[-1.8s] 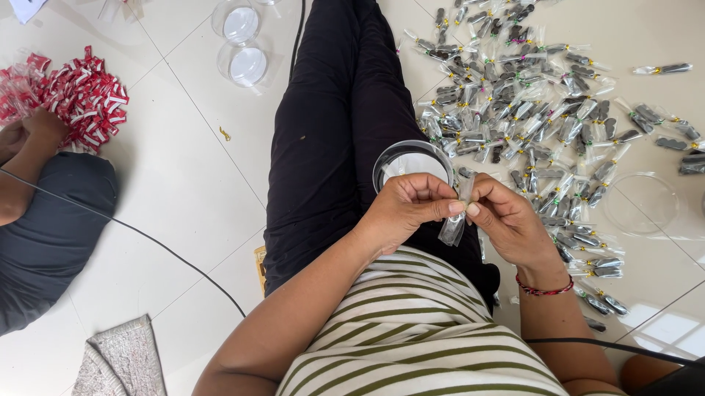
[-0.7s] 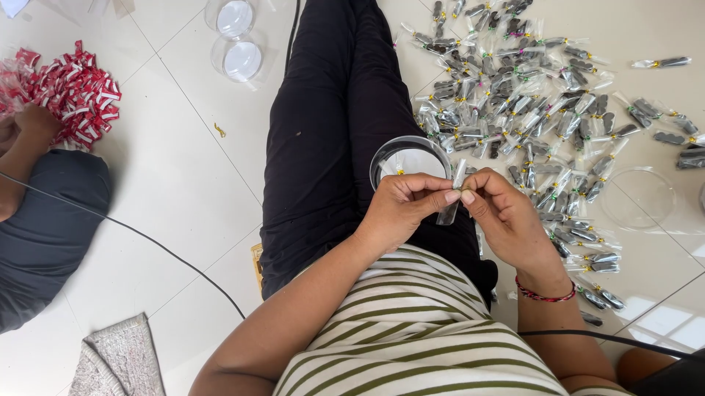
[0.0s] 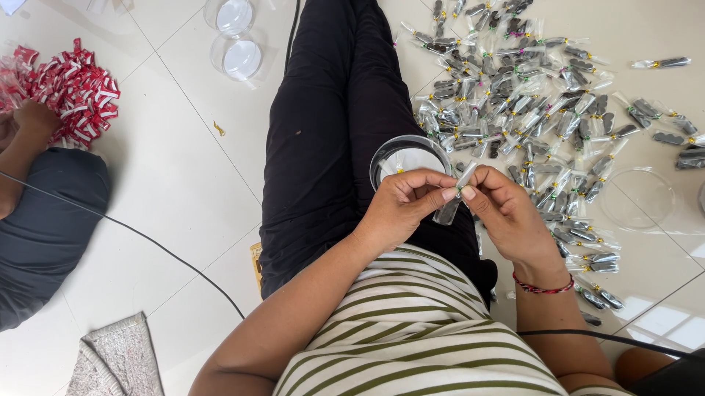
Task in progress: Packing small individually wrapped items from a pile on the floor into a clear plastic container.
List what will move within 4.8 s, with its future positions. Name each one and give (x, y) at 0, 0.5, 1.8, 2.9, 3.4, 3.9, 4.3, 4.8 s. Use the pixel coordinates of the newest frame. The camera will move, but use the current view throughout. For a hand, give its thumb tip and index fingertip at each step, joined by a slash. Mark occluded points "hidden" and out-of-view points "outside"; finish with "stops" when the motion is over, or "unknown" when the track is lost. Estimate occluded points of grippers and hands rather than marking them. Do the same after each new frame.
wrapped dark item with green tie: (455, 196) (457, 208) (425, 164) hidden (406, 180) (414, 174) (421, 168) (421, 168)
left hand: (450, 194)/(453, 185) (454, 204)/(448, 189) (423, 168)/(427, 172) (368, 173)/(372, 158) (368, 171)/(371, 157) (322, 208)/(339, 210) (165, 261)/(177, 260) (141, 347)/(143, 363)
right hand: (465, 189)/(464, 200) (461, 200)/(461, 196) (429, 147)/(436, 162) (395, 184)/(391, 185) (397, 198)/(401, 202) (352, 184)/(349, 185) (424, 148)/(421, 100) (633, 153)/(633, 141)

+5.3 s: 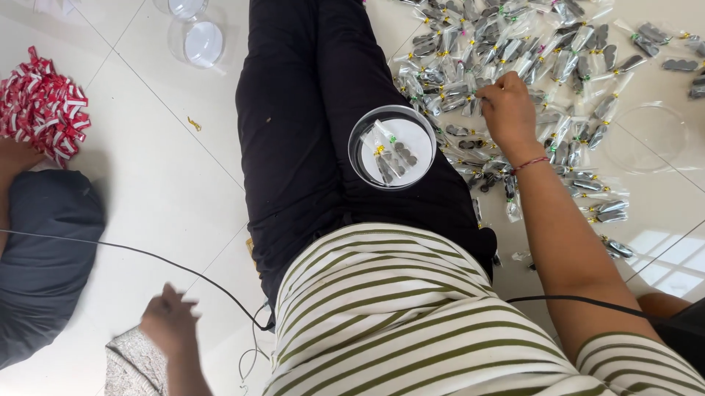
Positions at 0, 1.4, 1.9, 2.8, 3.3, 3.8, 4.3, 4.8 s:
wrapped dark item with gold tie: hidden (445, 170) (435, 182) (424, 177) (420, 178) (425, 168) (426, 180) (421, 180)
left hand: (168, 287)/(181, 297) (438, 198)/(440, 177) (427, 190)/(433, 169) (419, 185)/(420, 164) (417, 182)/(420, 165) (421, 181)/(424, 172) (424, 185)/(433, 180) (424, 183)/(431, 176)
right hand: (487, 105)/(479, 97) (455, 176)/(454, 175) (450, 179)/(446, 178) (434, 170)/(438, 170) (426, 170)/(431, 175) (422, 163)/(423, 158) (429, 155)/(431, 161) (420, 158)/(423, 164)

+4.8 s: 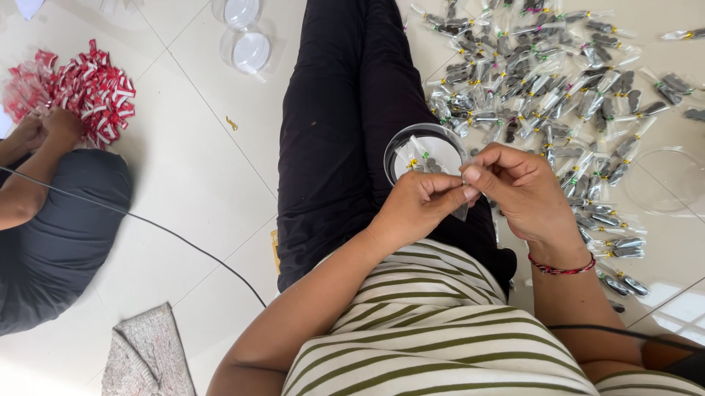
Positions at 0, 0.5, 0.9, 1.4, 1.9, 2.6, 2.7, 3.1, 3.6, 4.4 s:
wrapped dark item with gold tie: (465, 187) (452, 169) (442, 146) (445, 130) (442, 154) (433, 155) stops
wrapped dark item with green tie: hidden hidden hidden hidden hidden hidden hidden hidden (484, 148) (478, 176)
left hand: (464, 191)/(471, 187) (458, 173)/(463, 177) (444, 147)/(447, 147) (422, 164)/(422, 132) (435, 190)/(423, 171) (434, 185)/(428, 163) (432, 182)/(427, 159) (389, 180)/(388, 131) (393, 172)/(388, 127) (462, 191)/(475, 183)
right hand: (466, 167)/(466, 173) (483, 126)/(458, 127) (460, 139)/(465, 119) (450, 146)/(460, 139) (443, 158)/(446, 157) (451, 152)/(449, 142) (489, 127)/(485, 122) (505, 164)/(505, 160) (491, 158)/(491, 153) (511, 166)/(504, 147)

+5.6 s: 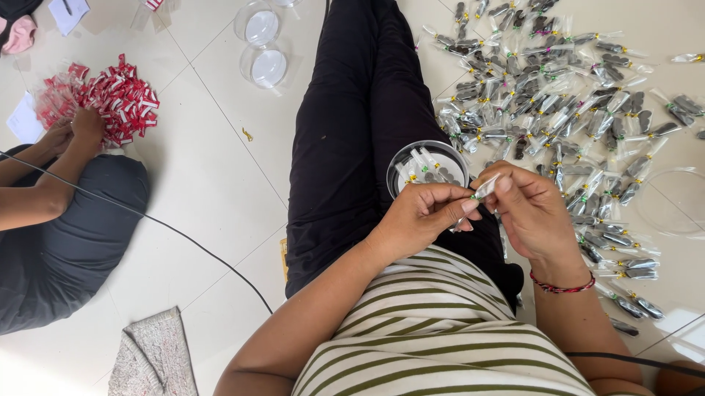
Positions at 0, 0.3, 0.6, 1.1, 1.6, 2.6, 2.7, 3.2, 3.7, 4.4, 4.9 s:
wrapped dark item with green tie: (476, 196) (475, 200) (474, 191) (482, 191) (474, 185) (472, 184) (464, 177) (443, 152) (421, 170) stops
left hand: (470, 206)/(480, 204) (466, 211)/(472, 202) (468, 201)/(476, 195) (469, 214)/(476, 192) (465, 205)/(471, 204) (465, 205)/(461, 173) (460, 202)/(461, 178) (437, 169)/(439, 159) (404, 182)/(376, 143) (405, 175)/(381, 146) (394, 156)/(360, 130)
right hand: (501, 182)/(482, 187) (479, 187)/(476, 203) (484, 186)/(472, 190) (484, 177)/(488, 190) (487, 184)/(475, 183) (476, 179)/(482, 178) (464, 180)/(475, 175) (451, 149)/(452, 146) (430, 171)/(424, 159) (454, 142)/(453, 138) (513, 178)/(517, 171)

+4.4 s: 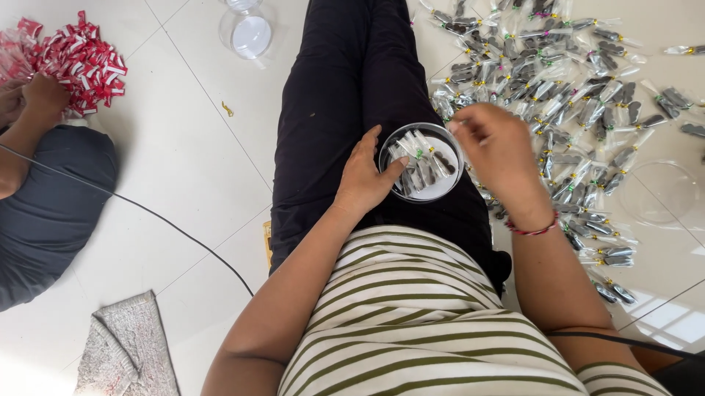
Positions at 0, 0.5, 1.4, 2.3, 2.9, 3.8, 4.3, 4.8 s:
wrapped dark item with gold tie: hidden (496, 172) (492, 182) (466, 187) (469, 200) (471, 217) (475, 210) (471, 201)
left hand: (402, 160)/(377, 128) (392, 139)/(357, 111) (479, 199)/(483, 180) (465, 193)/(470, 177) (469, 209)/(463, 197) (471, 209)/(471, 204) (470, 207)/(477, 202) (467, 199)/(476, 193)
right hand: (454, 126)/(453, 122) (507, 166)/(511, 159) (517, 177)/(514, 166) (470, 176)/(475, 185) (469, 198)/(474, 205) (480, 188)/(474, 195) (490, 183)/(481, 189) (490, 181)/(481, 185)

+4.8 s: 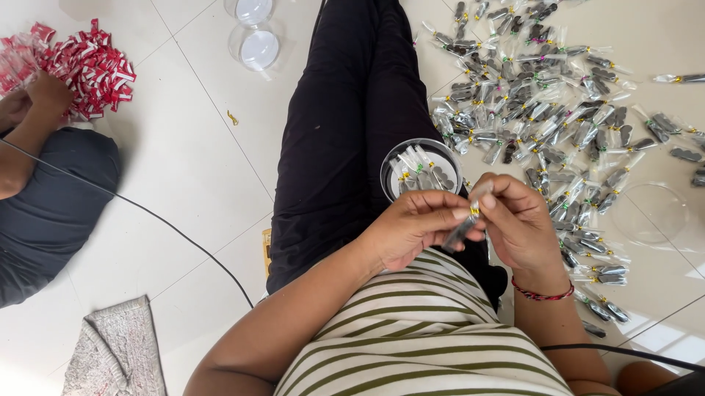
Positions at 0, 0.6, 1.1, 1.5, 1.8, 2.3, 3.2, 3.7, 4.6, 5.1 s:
wrapped dark item with gold tie: (469, 216) (477, 199) (466, 184) (456, 159) (461, 136) (431, 179) (440, 183) (440, 183) hidden hidden
wrapped dark item with gold tie: hidden hidden hidden hidden hidden hidden (561, 166) (614, 154) (453, 177) (457, 187)
left hand: (465, 214)/(474, 208) (470, 217)/(473, 212) (451, 203)/(456, 190) (440, 188)/(446, 175) (436, 182)/(434, 153) (445, 222)/(421, 174) (440, 224)/(422, 168) (440, 219)/(426, 163) (456, 188)/(459, 173) (455, 197)/(456, 183)
right hand: (488, 196)/(479, 201) (495, 199)/(469, 190) (472, 189)/(459, 185) (463, 163)/(461, 158) (464, 138)/(459, 125) (435, 174)/(436, 171) (558, 179)/(556, 163) (614, 154)/(620, 158) (455, 199)/(462, 205) (462, 186)/(464, 182)

